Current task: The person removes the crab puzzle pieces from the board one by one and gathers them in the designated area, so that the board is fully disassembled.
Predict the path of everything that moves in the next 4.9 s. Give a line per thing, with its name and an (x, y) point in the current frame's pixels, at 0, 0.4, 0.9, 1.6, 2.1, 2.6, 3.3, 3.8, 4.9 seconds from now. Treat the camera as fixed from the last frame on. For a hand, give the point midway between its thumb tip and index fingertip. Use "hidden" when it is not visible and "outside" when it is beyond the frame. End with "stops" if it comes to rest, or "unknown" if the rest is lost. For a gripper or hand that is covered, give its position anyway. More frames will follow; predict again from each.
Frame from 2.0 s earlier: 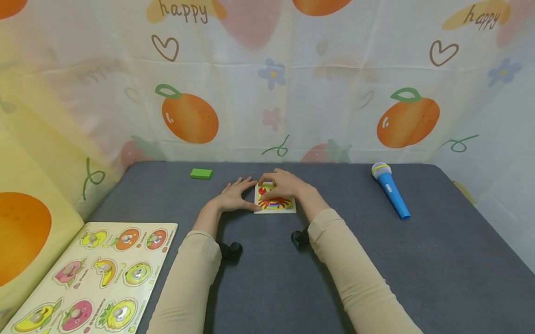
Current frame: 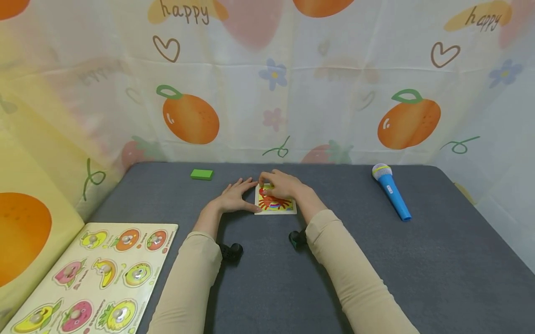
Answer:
yellow puzzle piece with red crab claw: (263, 191) (263, 191) (263, 191) (263, 191) (263, 191) (263, 191) (264, 189) (265, 188) (271, 179)
right hand: (256, 189) (255, 189) (256, 187) (260, 185) (260, 185) (259, 185) (261, 185) (260, 184) (266, 174)

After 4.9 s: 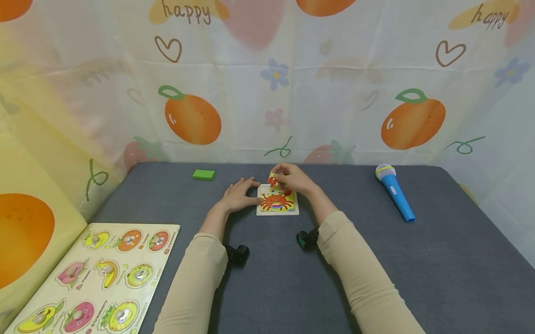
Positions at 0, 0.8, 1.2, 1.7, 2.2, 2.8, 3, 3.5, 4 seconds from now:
yellow puzzle piece with red crab claw: (273, 180) (293, 170) (302, 169) (306, 171) (308, 173) stops
right hand: (268, 174) (286, 167) (295, 166) (303, 168) (305, 170) (306, 171) (306, 172) (306, 166) (289, 168)

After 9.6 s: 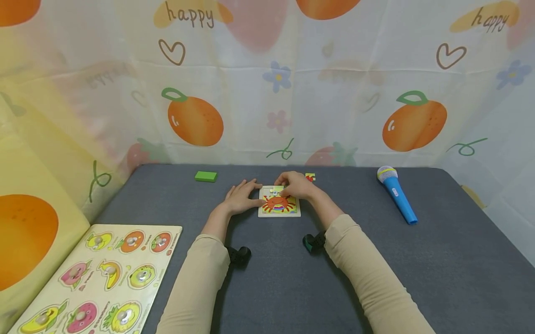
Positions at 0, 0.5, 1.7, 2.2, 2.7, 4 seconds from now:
yellow puzzle piece with crab eyes: (278, 190) (278, 191) (279, 190) (277, 187) (281, 181) (324, 173)
right hand: (272, 189) (272, 190) (273, 187) (274, 184) (279, 179) (321, 169)

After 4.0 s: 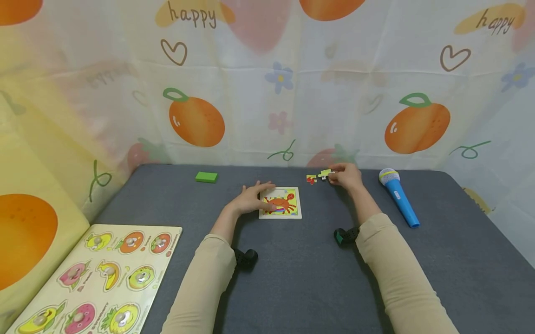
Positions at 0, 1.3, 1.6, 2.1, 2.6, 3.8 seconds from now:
right hand: (323, 171) (325, 174) (326, 172) (315, 171) (296, 177) (282, 196)

